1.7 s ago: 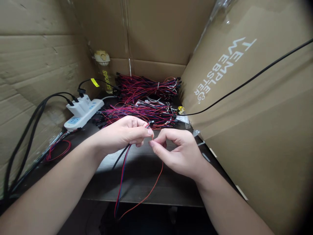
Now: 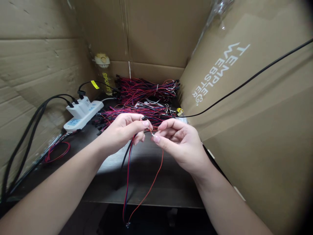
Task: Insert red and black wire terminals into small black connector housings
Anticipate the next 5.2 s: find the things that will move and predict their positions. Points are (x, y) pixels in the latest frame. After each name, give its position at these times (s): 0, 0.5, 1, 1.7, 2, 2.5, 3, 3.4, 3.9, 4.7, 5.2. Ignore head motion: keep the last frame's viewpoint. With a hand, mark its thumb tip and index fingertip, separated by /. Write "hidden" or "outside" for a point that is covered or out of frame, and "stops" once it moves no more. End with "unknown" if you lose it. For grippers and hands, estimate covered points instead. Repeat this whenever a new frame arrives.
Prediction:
red, black and orange wire harness with black connector: (130, 153) (130, 153) (131, 154) (131, 154) (131, 156) (124, 160) (126, 161) stops
left hand: (152, 123)/(150, 131) (152, 128)/(146, 137) (155, 133)/(148, 136) (154, 131)/(149, 138) (153, 133)/(147, 140) (153, 144)/(153, 137) (153, 145)/(147, 142) (150, 142)/(140, 139) (156, 150)/(155, 140) (155, 150)/(152, 142) (153, 147)/(142, 142)
right hand: (150, 140)/(159, 131) (149, 140)/(159, 130) (148, 142)/(158, 131) (151, 142)/(157, 133) (149, 144)/(158, 132) (150, 139)/(153, 147) (151, 142)/(156, 154) (154, 143)/(158, 156) (152, 141)/(158, 153) (152, 139)/(153, 149) (153, 140)/(153, 150)

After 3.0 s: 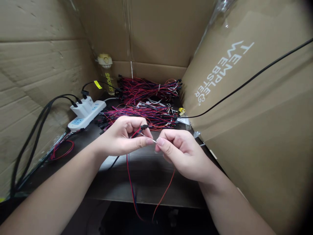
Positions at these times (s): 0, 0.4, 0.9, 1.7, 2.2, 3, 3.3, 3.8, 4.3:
red, black and orange wire harness with black connector: (128, 160) (128, 160) (131, 161) (128, 160) (129, 160) (122, 158) (121, 158) (140, 97) (145, 96)
left hand: (155, 144)/(149, 142) (151, 141)/(142, 139) (158, 149)/(157, 140) (156, 149)/(153, 142) (155, 146)/(144, 142) (155, 137)/(149, 133) (150, 135)/(144, 135) (135, 139)/(146, 119) (111, 105)/(113, 107)
right hand: (153, 141)/(158, 153) (155, 143)/(159, 155) (153, 141)/(160, 153) (154, 139)/(154, 149) (155, 139)/(155, 149) (148, 131)/(143, 118) (131, 121)/(129, 123) (163, 58)/(164, 66) (185, 80)/(184, 87)

